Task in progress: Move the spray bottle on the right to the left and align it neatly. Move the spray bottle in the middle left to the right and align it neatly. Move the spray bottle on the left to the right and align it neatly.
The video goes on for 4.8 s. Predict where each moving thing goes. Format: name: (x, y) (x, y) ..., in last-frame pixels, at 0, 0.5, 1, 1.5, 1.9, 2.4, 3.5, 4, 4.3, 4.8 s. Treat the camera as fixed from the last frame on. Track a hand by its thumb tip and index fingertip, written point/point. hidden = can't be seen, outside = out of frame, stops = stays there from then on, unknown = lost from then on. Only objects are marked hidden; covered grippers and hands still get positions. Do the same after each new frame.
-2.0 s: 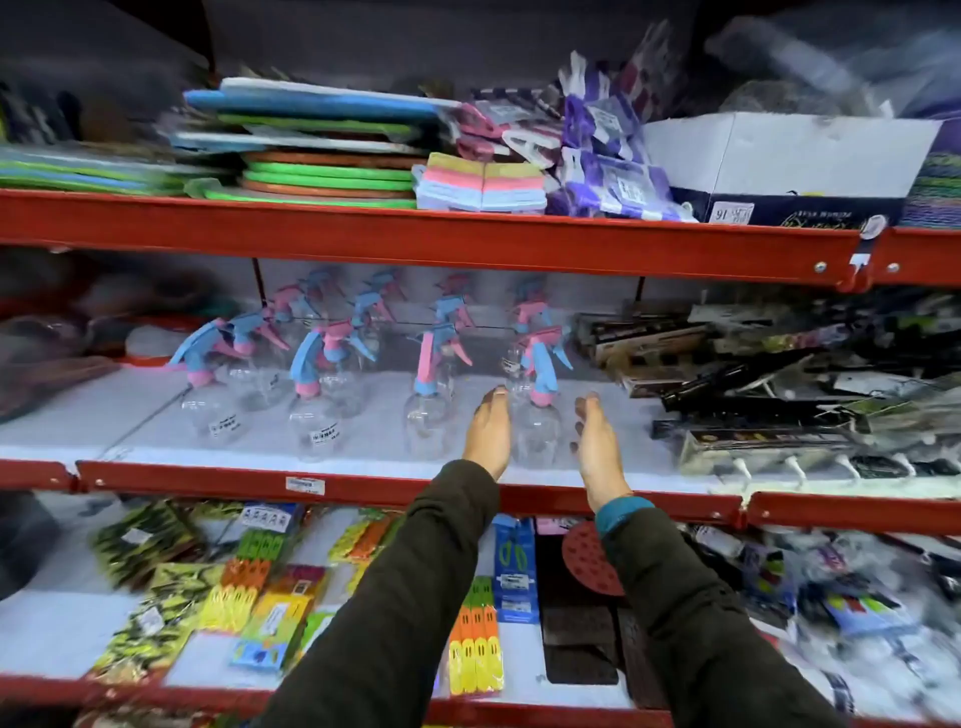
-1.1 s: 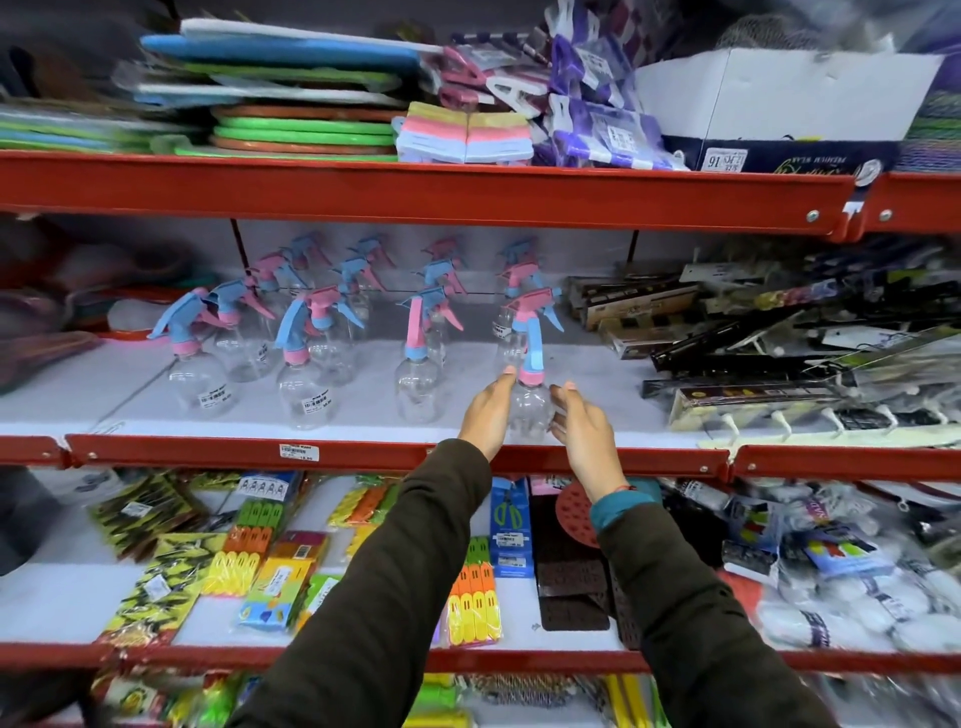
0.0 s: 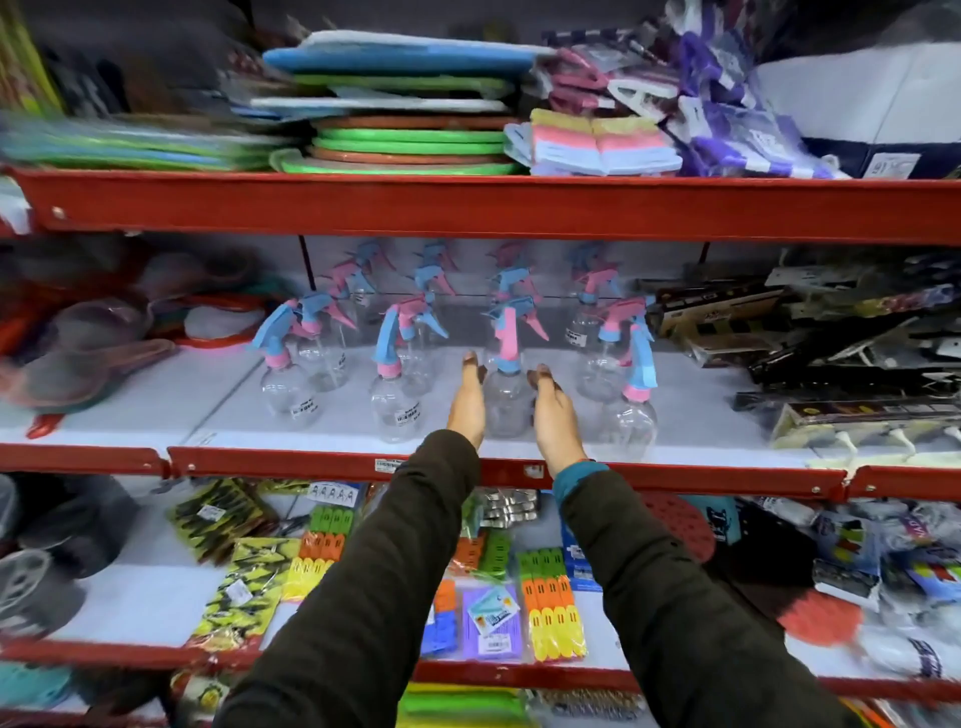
clear spray bottle with pink head: (508, 374) (503, 396) stops
clear spray bottle with blue head: (281, 369) (281, 369) (281, 369) (281, 369) (281, 369) (281, 369) (273, 380) (270, 387) (268, 388) (262, 389)
left hand: (471, 356)/(485, 366) (471, 380)/(498, 387) (452, 397)/(444, 384) (344, 367)/(350, 359) (357, 376)/(387, 375) (332, 389)/(348, 369) (243, 375)/(271, 381) (211, 385)/(233, 377) (230, 394)/(265, 396) (235, 383)/(274, 382)
right hand: (538, 370)/(527, 376) (537, 392)/(518, 396) (559, 410)/(536, 392) (425, 375)/(422, 374) (417, 375)/(403, 380) (425, 393)/(416, 378) (289, 373)/(282, 377) (286, 374)/(297, 371) (275, 394)/(278, 388) (276, 411)/(286, 394)

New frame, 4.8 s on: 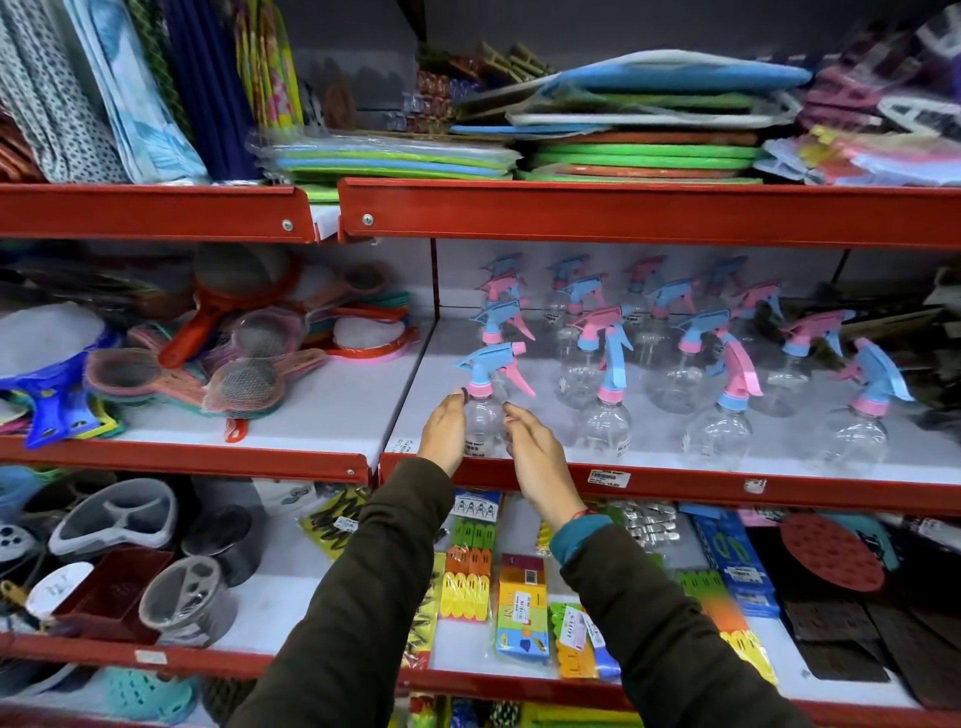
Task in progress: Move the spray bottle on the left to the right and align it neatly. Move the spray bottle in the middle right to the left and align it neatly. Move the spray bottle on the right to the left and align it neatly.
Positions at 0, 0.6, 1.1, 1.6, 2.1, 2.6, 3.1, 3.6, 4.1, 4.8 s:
left hand: (459, 391)/(482, 391) (461, 413)/(466, 413) (598, 409)/(598, 406) (592, 400)/(602, 398) (586, 406)/(581, 398) (680, 438)/(665, 419) (733, 419)/(717, 409) (717, 410)/(699, 399) (720, 419)/(709, 408) (803, 452)/(791, 431)
right hand: (509, 419)/(502, 403) (585, 436)/(571, 415) (636, 408)/(615, 403) (646, 426)/(631, 417) (643, 427)/(624, 410) (750, 451)/(727, 431) (771, 424)/(740, 415) (794, 433)/(765, 418) (774, 434)/(749, 413) (873, 466)/(857, 438)

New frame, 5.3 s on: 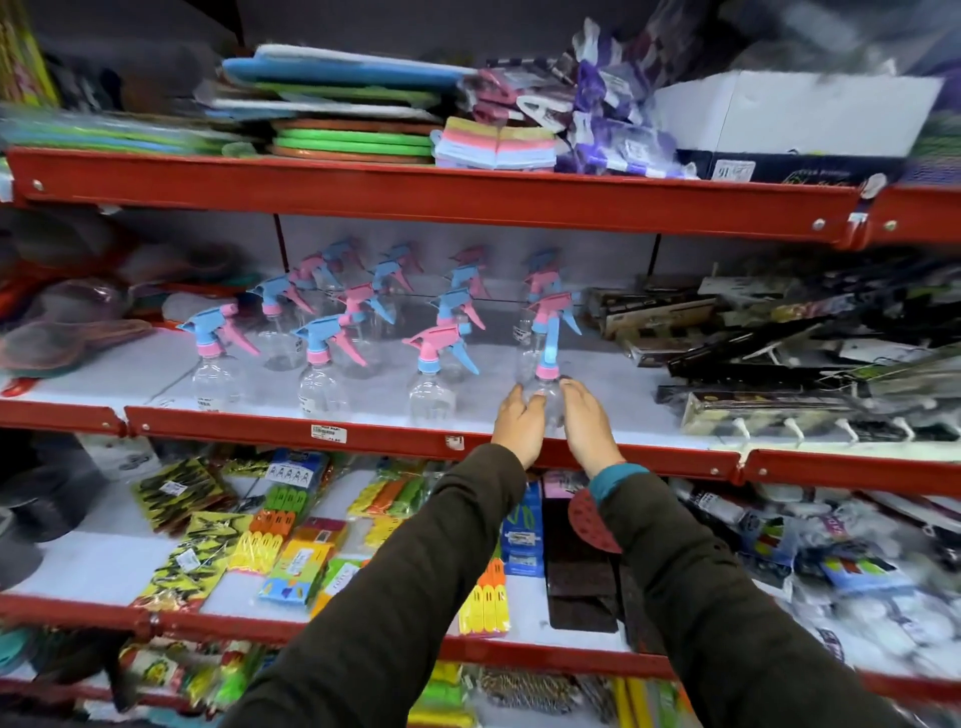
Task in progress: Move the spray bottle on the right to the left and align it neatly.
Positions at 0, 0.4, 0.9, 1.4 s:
right hand: (561, 391)/(545, 389) (582, 408)/(567, 391) stops

